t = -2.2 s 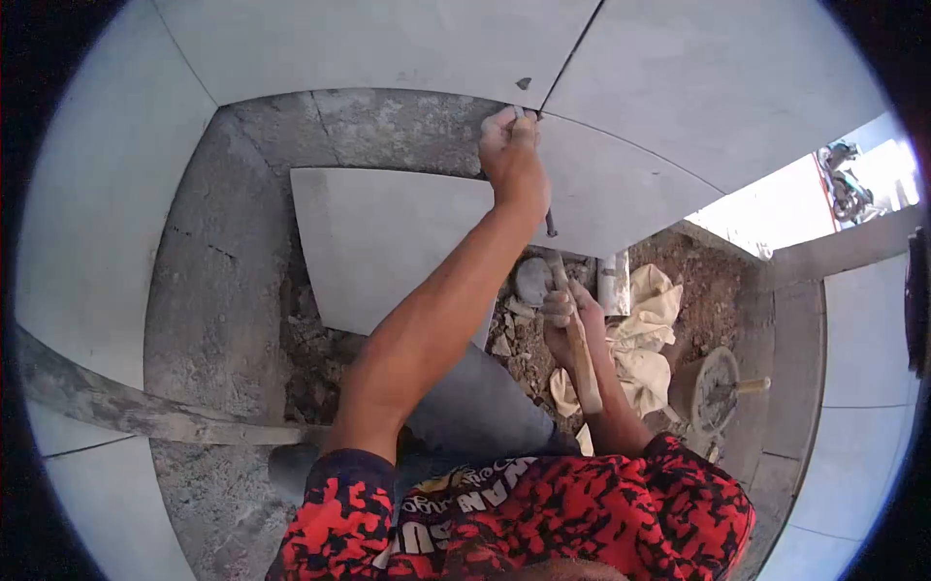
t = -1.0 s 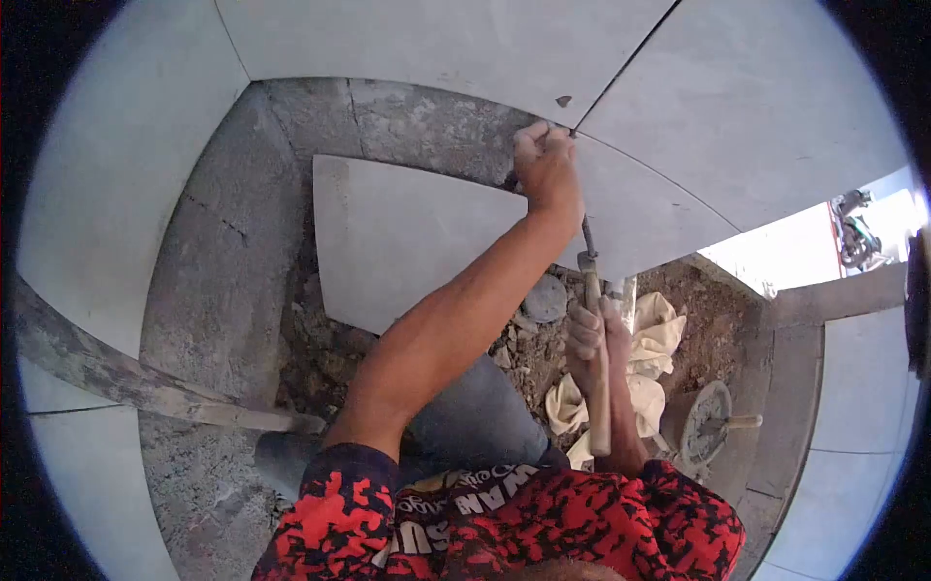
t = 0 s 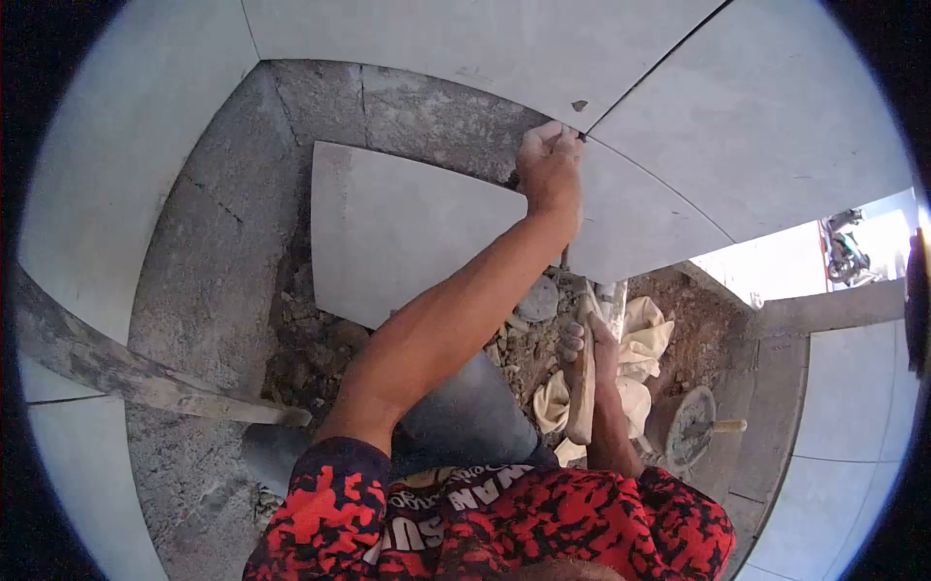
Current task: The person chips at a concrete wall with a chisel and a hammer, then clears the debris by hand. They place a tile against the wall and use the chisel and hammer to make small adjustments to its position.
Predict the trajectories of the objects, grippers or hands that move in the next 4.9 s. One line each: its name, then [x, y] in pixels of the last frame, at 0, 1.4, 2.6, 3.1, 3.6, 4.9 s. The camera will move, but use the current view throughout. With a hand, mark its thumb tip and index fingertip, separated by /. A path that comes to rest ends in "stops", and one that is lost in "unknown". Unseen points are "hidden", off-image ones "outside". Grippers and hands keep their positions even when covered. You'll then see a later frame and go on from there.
thin metal chisel: [572, 218] [583, 197] [596, 196] [599, 194] [608, 187] [560, 215]
wooden-handled hammer: [586, 352] [596, 333] [606, 336] [606, 334] [596, 335] [583, 346]
left hand: [568, 139]/[560, 128] [565, 133]/[562, 128] [568, 133]/[558, 124] [567, 133]/[551, 124] [565, 130]/[552, 122] [573, 146]/[582, 149]
right hand: [595, 314]/[585, 312] [608, 293]/[601, 291] [623, 294]/[609, 292] [620, 297]/[609, 294] [607, 299]/[594, 288] [582, 329]/[588, 311]

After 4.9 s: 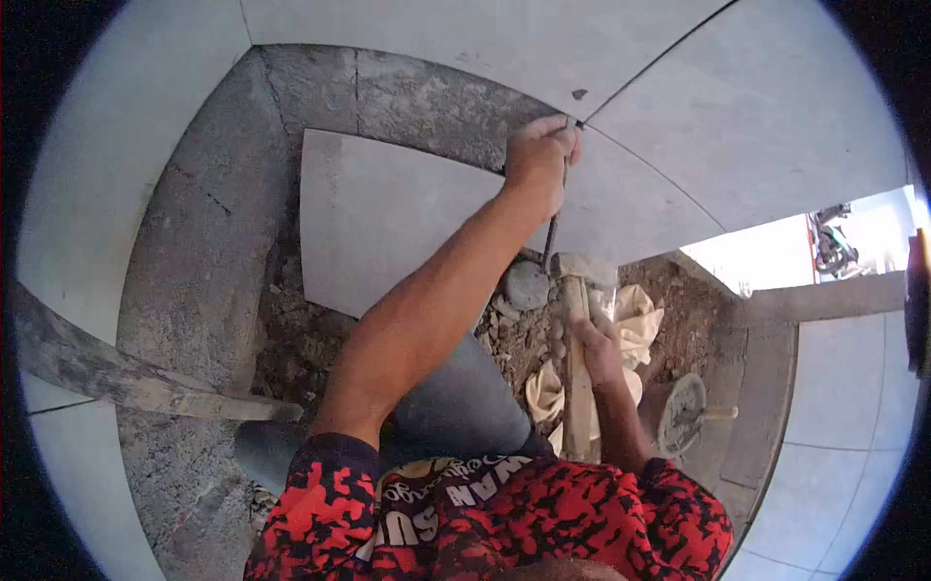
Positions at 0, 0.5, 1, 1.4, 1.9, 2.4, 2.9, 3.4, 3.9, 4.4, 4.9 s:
thin metal chisel: [559, 203] [550, 204] [558, 205] [555, 201] [559, 204] [548, 199] [538, 203] [553, 200] [565, 207] stops
wooden-handled hammer: [579, 334] [586, 306] [589, 323] [584, 331] [590, 317] [583, 327] [573, 335] [581, 330] [600, 301] [600, 318] [600, 336]
left hand: [572, 135]/[581, 138] [574, 135]/[583, 131] [577, 137]/[583, 133] [575, 135]/[577, 128] [572, 130]/[583, 131] [559, 117]/[565, 114] [568, 126]/[578, 130] [571, 127]/[578, 125] stops
right hand: [579, 316]/[583, 299] [584, 324]/[583, 294] [592, 331]/[580, 304] [591, 333]/[579, 307] [596, 327]/[586, 295] [585, 339]/[577, 307] [574, 349]/[564, 314] [585, 334]/[574, 307] [604, 311]/[599, 285] [608, 323]/[591, 294] [606, 342]/[585, 315]

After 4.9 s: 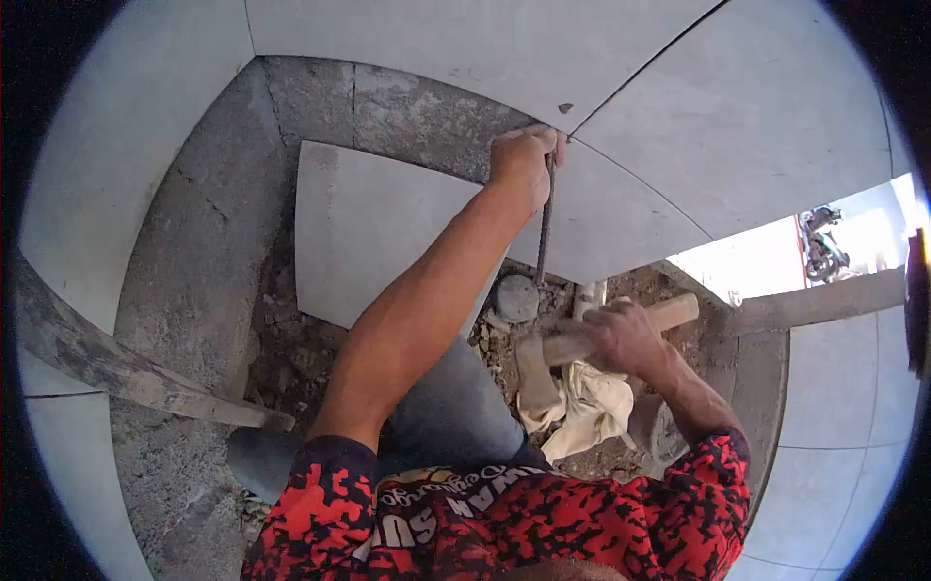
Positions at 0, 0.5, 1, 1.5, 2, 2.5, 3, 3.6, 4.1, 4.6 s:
thin metal chisel: [548, 212] [548, 210] [523, 214] [510, 206] [493, 189] [481, 189] [481, 195] [483, 192] stops
wooden-handled hammer: [586, 341] [588, 314] [576, 333] [570, 327] [563, 333] [539, 316] [539, 308] [536, 300] [541, 276] [545, 301]
left hand: [556, 133]/[554, 137] [551, 133]/[560, 138] [534, 127]/[537, 124] [511, 115]/[518, 113] [483, 103]/[486, 96] [487, 105]/[494, 102] [489, 111]/[494, 104] [492, 111]/[496, 104] [492, 109]/[499, 104] [488, 103]/[495, 100]
right hand: [593, 347]/[572, 321] [597, 330]/[583, 296] [584, 348]/[576, 311] [571, 344]/[569, 304] [561, 344]/[564, 312] [540, 332]/[543, 301] [540, 324]/[535, 292] [536, 306]/[521, 286] [544, 285]/[533, 262] [554, 305]/[537, 280]

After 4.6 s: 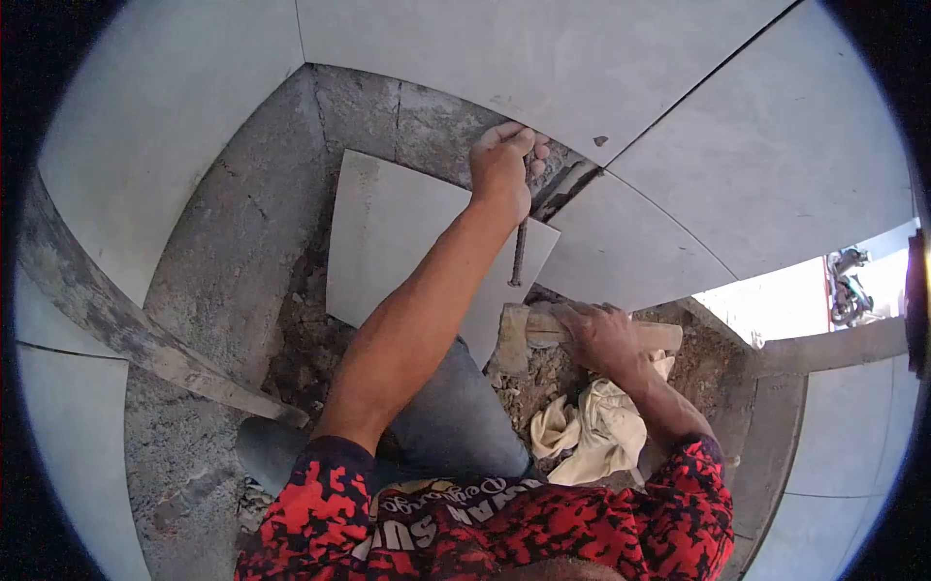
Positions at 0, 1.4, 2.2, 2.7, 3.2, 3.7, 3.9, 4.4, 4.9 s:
thin metal chisel: [524, 216] [522, 211] [524, 205] [515, 201] [522, 223] [538, 231] [545, 223] [540, 223] [538, 217]
wooden-handled hammer: [567, 330] [569, 320] [572, 306] [581, 308] [565, 333] [563, 337] [570, 341] [590, 318] [607, 320]
left hand: [527, 132]/[534, 128] [519, 131]/[527, 127] [510, 126]/[512, 119] [505, 116]/[511, 110] [529, 139]/[527, 128] [548, 150]/[553, 142] [543, 143]/[551, 138] [544, 143]/[552, 137] [537, 139]/[543, 131]
right hand: [576, 334]/[562, 308] [575, 330]/[565, 301] [575, 320]/[567, 289] [578, 317]/[575, 286] [571, 348]/[571, 316] [564, 351]/[569, 318] [564, 353]/[571, 318] [592, 325]/[587, 304] [608, 317]/[601, 298]

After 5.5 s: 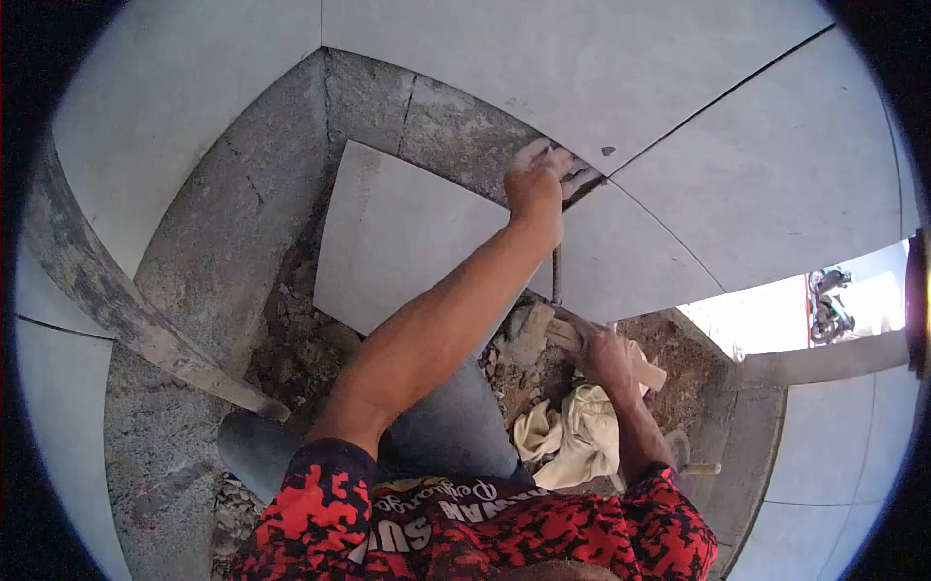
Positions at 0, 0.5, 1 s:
wooden-handled hammer: [575, 341] [578, 341] [585, 321]

